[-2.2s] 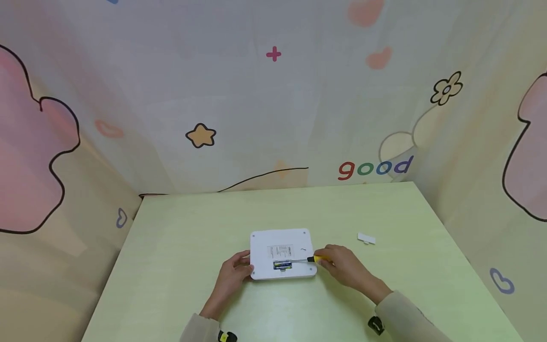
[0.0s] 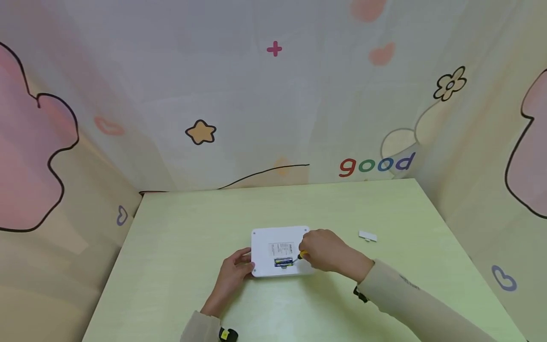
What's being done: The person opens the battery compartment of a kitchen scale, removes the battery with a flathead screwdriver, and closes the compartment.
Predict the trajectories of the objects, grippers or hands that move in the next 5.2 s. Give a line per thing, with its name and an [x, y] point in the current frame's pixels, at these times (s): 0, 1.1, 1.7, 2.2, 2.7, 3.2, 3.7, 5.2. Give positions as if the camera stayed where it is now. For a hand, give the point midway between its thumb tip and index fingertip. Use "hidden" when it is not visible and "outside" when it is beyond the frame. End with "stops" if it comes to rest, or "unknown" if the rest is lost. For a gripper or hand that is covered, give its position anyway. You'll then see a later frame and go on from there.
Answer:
yellow-handled flathead screwdriver: [303, 255] [308, 251] [308, 260] [316, 260] [316, 255] [313, 250] [308, 249] [310, 244]

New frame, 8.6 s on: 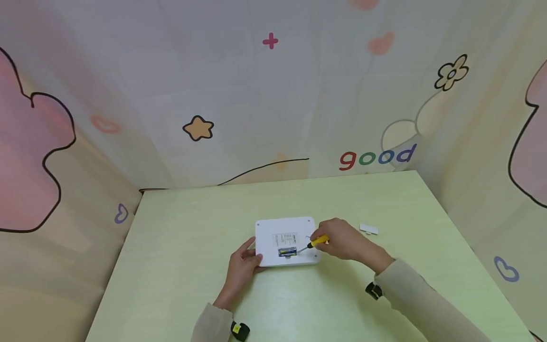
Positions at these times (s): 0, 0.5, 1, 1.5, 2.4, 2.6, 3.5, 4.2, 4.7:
yellow-handled flathead screwdriver: [314, 243] [309, 244] [306, 244] [297, 248] [306, 245] [309, 243] [308, 244] [300, 250] [301, 247]

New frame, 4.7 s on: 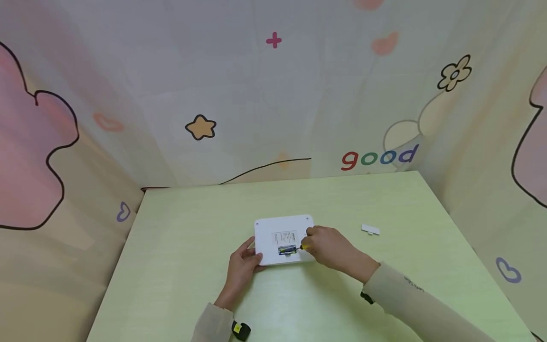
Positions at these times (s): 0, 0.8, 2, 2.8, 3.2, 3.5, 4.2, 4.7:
yellow-handled flathead screwdriver: [303, 247] [310, 242] [305, 234] [305, 238] [306, 241] [303, 242] [307, 243] [315, 244]
right hand: [308, 244] [309, 240] [304, 232] [304, 235] [304, 239] [303, 240] [305, 241] [312, 241]

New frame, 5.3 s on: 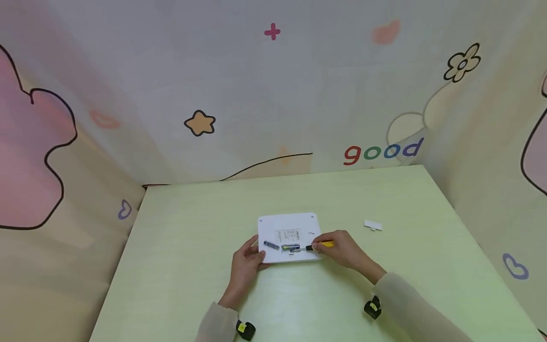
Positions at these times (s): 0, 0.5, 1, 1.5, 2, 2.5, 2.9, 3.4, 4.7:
yellow-handled flathead screwdriver: [315, 246] [317, 246] [323, 242] [335, 228] [340, 229] [348, 228] [355, 232] [358, 237] [359, 242]
right hand: [313, 241] [315, 241] [323, 240] [335, 226] [341, 227] [348, 228] [356, 230] [358, 235] [358, 237]

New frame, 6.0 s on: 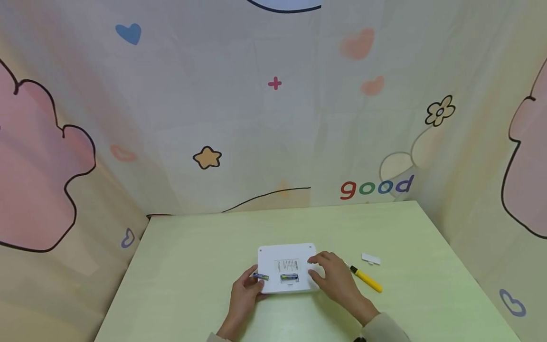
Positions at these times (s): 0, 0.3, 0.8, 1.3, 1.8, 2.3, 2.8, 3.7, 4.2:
blue AAA battery: [290, 276] [290, 276] [290, 275] [290, 276] [287, 276] [286, 277] [288, 276] [299, 269] [317, 261]
right hand: [309, 261] [300, 263] [291, 269] [288, 271] [288, 270] [289, 269] [288, 269] [297, 264] [314, 257]

